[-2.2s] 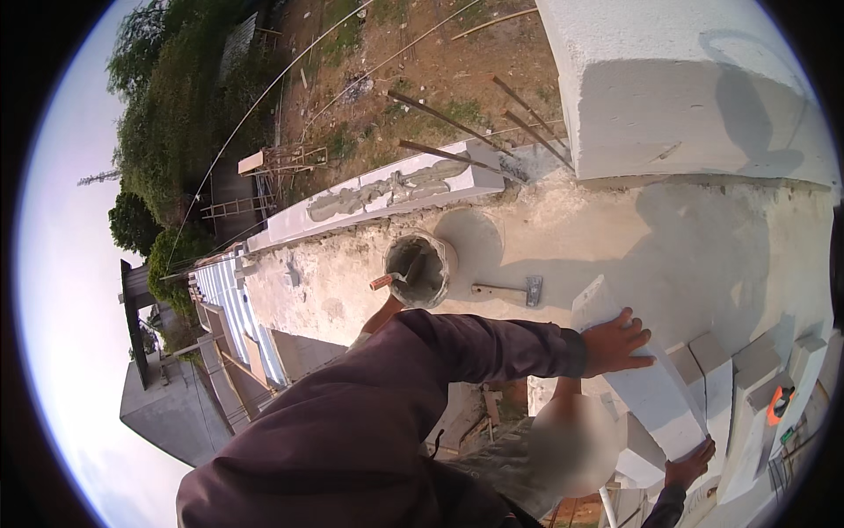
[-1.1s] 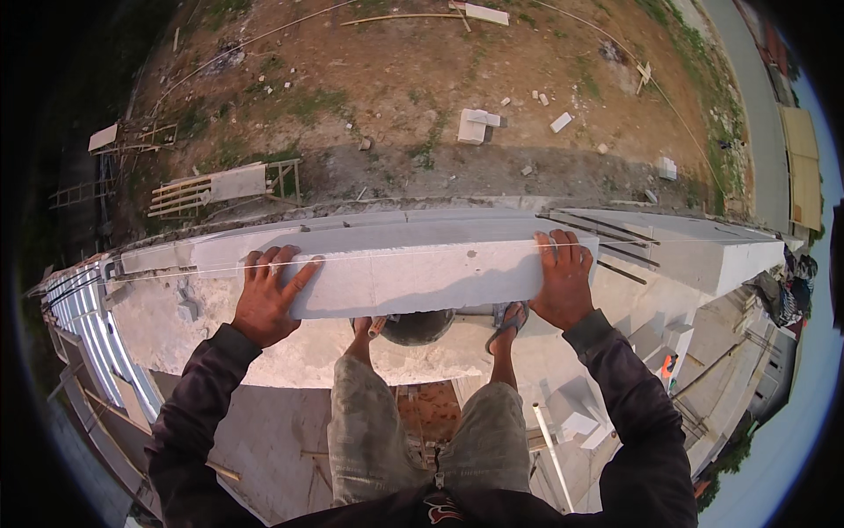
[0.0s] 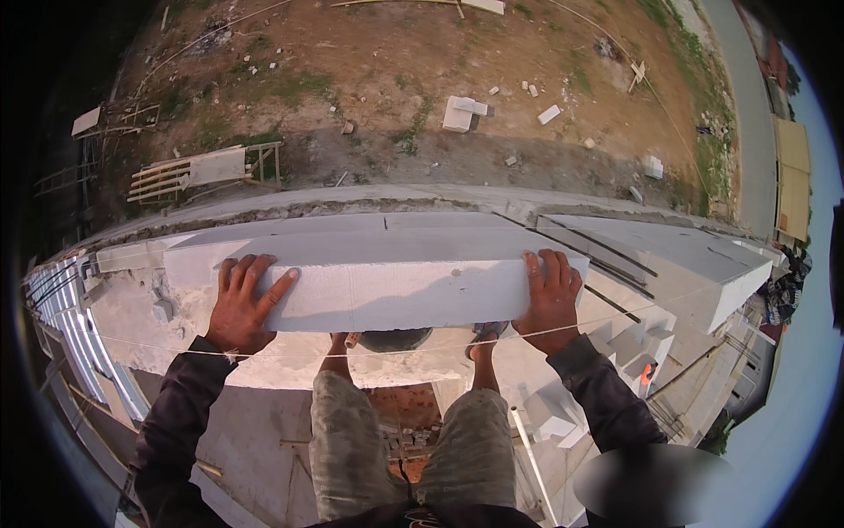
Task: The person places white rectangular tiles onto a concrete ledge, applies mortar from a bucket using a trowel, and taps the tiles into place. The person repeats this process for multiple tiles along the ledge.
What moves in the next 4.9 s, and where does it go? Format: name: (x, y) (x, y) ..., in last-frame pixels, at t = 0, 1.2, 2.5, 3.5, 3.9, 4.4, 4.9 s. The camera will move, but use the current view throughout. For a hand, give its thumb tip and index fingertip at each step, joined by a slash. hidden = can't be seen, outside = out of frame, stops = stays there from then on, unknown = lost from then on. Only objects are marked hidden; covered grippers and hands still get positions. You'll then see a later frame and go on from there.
long white concrete block: (402, 284) (407, 285) (404, 272) (410, 263) stops
left hand: (270, 322)/(293, 273) (277, 330)/(298, 276) (242, 284)/(245, 242) (244, 270)/(253, 243) (248, 271)/(257, 247) (246, 263)/(257, 241) (246, 261)/(257, 243)
right hand: (507, 316)/(530, 253) (512, 313)/(535, 251) (477, 279)/(505, 300) (478, 278)/(491, 300) unknown

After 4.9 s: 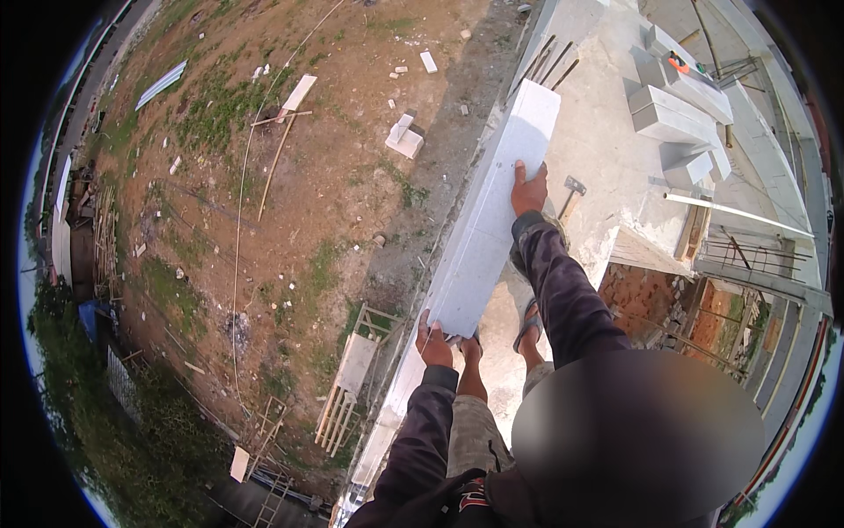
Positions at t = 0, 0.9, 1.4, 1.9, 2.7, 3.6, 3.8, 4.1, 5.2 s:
long white concrete block: (491, 211) (496, 226) (500, 227) (495, 220) (466, 193) (458, 163) (457, 167) (460, 178) (496, 193)
wooden-handled hatchet hammer: (571, 197) (571, 197) (571, 197) (571, 197) (571, 197) (566, 203) (572, 202) (560, 189) (531, 114)
left hand: (435, 322)/(428, 311) (426, 302)/(441, 299) (434, 294)/(441, 289) (428, 294)/(431, 291) (423, 279)/(410, 284) (492, 278)/(447, 239) (486, 282)/(444, 237) (475, 286)/(443, 238) (483, 300)/(457, 257)
right hand: (519, 163)/(544, 162) (532, 157)/(545, 155) (533, 154)/(543, 152) (527, 158)/(543, 156) (512, 180)/(509, 178) (558, 214)/(576, 206) (566, 211)/(573, 211) (555, 194)/(552, 197) (539, 142)/(542, 118)

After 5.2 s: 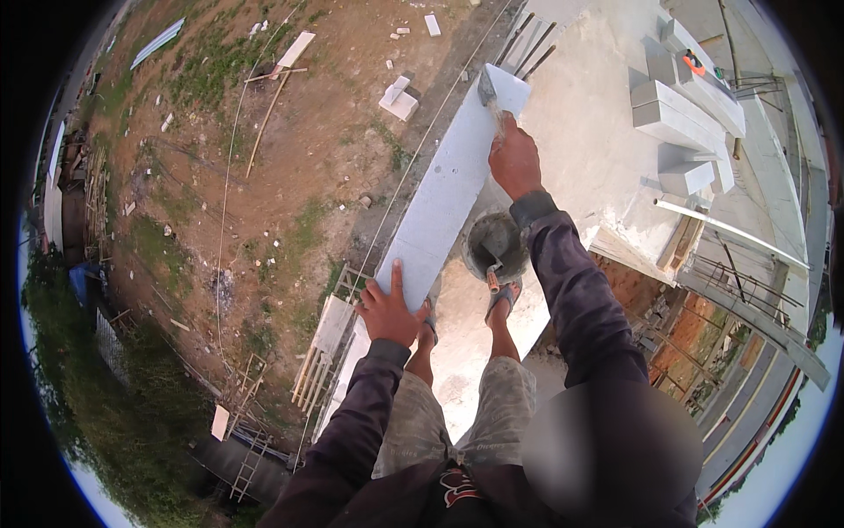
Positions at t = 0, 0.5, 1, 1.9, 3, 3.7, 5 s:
long white concrete block: (446, 191) (454, 196) (451, 207) (437, 215) (442, 203) (435, 203) (435, 213)
wooden-handled hatchet hammer: (493, 106) (467, 187) (451, 250) (509, 108) (416, 285) (469, 139) (546, 216)
orange-handled trowel: (492, 268) (492, 268) (492, 268) (492, 268) (492, 268) (492, 268) (503, 247)
left hand: (421, 306)/(394, 261) (429, 304)/(403, 257) (433, 310)/(401, 264) (411, 335)/(364, 306) (405, 336)/(358, 307) (398, 337)/(351, 310) (429, 375)/(415, 363)
right hand: (498, 140)/(506, 111) (480, 220)/(485, 192) (462, 282)/(465, 255) (507, 140)/(519, 122) (440, 315)/(435, 283) (486, 176)/(487, 156) (504, 264)/(506, 263)

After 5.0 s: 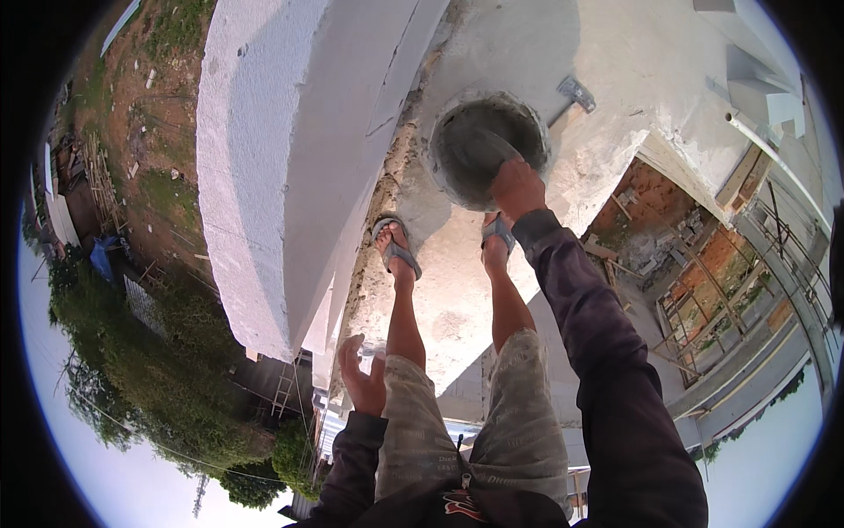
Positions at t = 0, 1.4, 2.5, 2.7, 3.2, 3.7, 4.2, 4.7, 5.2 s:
orange-handled trowel: (498, 153) (514, 183) (294, 141) outside (307, 62) (305, 228) outside outside (362, 6)
left hand: (380, 355)/(362, 336) (407, 375)/(396, 355) (402, 360)/(394, 343) (401, 359)/(393, 341) (399, 354)/(393, 339) (397, 353)/(392, 338) (405, 344)/(400, 328) (407, 356)/(401, 342) (405, 356)/(399, 344)
right hand: (501, 180)/(504, 177) (520, 222)/(526, 218) (302, 134)/(323, 167) outside/(332, 39) (325, 67)/(329, 113) (313, 237)/(326, 257) outside outside (381, 17)/(367, 70)

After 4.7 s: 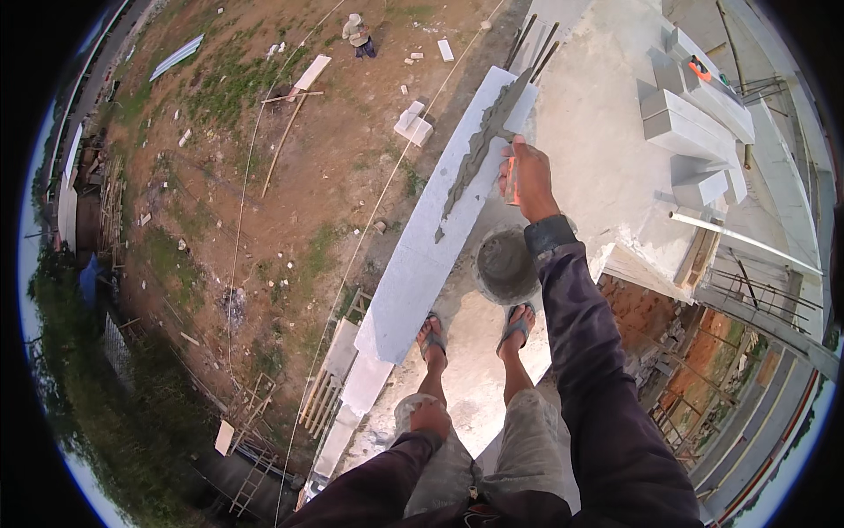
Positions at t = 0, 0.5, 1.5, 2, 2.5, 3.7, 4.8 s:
short white concrete block: (702, 187) (702, 187) (702, 187) (702, 187) (702, 187) (692, 184) (546, 121)
orange-handled trowel: (498, 129) (495, 170) (507, 294) (504, 286) stops
left hand: (444, 416)/(437, 406) (444, 414)/(437, 406) (438, 413)/(433, 406) (447, 395)/(435, 386) (505, 318)/(498, 306) (589, 272)/(576, 270) (562, 253)/(534, 165)
right hand: (518, 135)/(504, 152) (510, 181)/(495, 200) (513, 304)/(501, 311) (505, 336)/(503, 340) (628, 363)/(625, 367) (699, 187)/(700, 199) (652, 127)/(545, 80)

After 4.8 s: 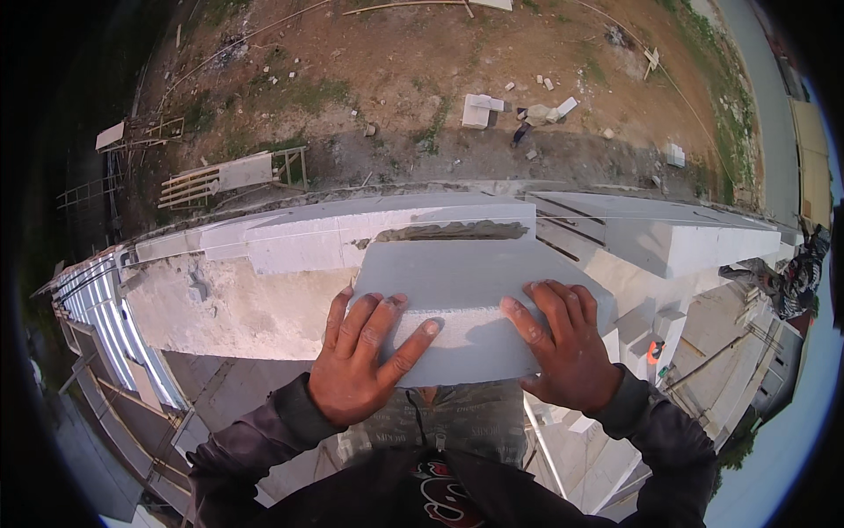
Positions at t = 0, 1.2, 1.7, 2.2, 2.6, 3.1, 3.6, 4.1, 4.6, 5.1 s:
short white concrete block: (477, 310) (467, 256) (486, 252) (480, 252) (485, 257) (476, 247) (479, 248) (479, 247) (477, 244) (476, 236)
left hand: (393, 364)/(431, 328) (398, 313)/(433, 255) (402, 310)/(431, 255) (370, 294)/(383, 221) (388, 272)/(406, 213) (387, 247)/(404, 205) (388, 245)/(407, 205) (386, 247)/(407, 207) (386, 239)/(404, 206) (379, 248)/(394, 213)
right hand: (527, 377)/(507, 301) (524, 306)/(498, 231) (551, 314)/(584, 267) (581, 264)/(587, 260) (590, 263)/(595, 256) (585, 255)/(593, 252) (586, 255)/(591, 252) (588, 255)/(595, 253) (585, 251)/(592, 251) (585, 246)/(595, 247)

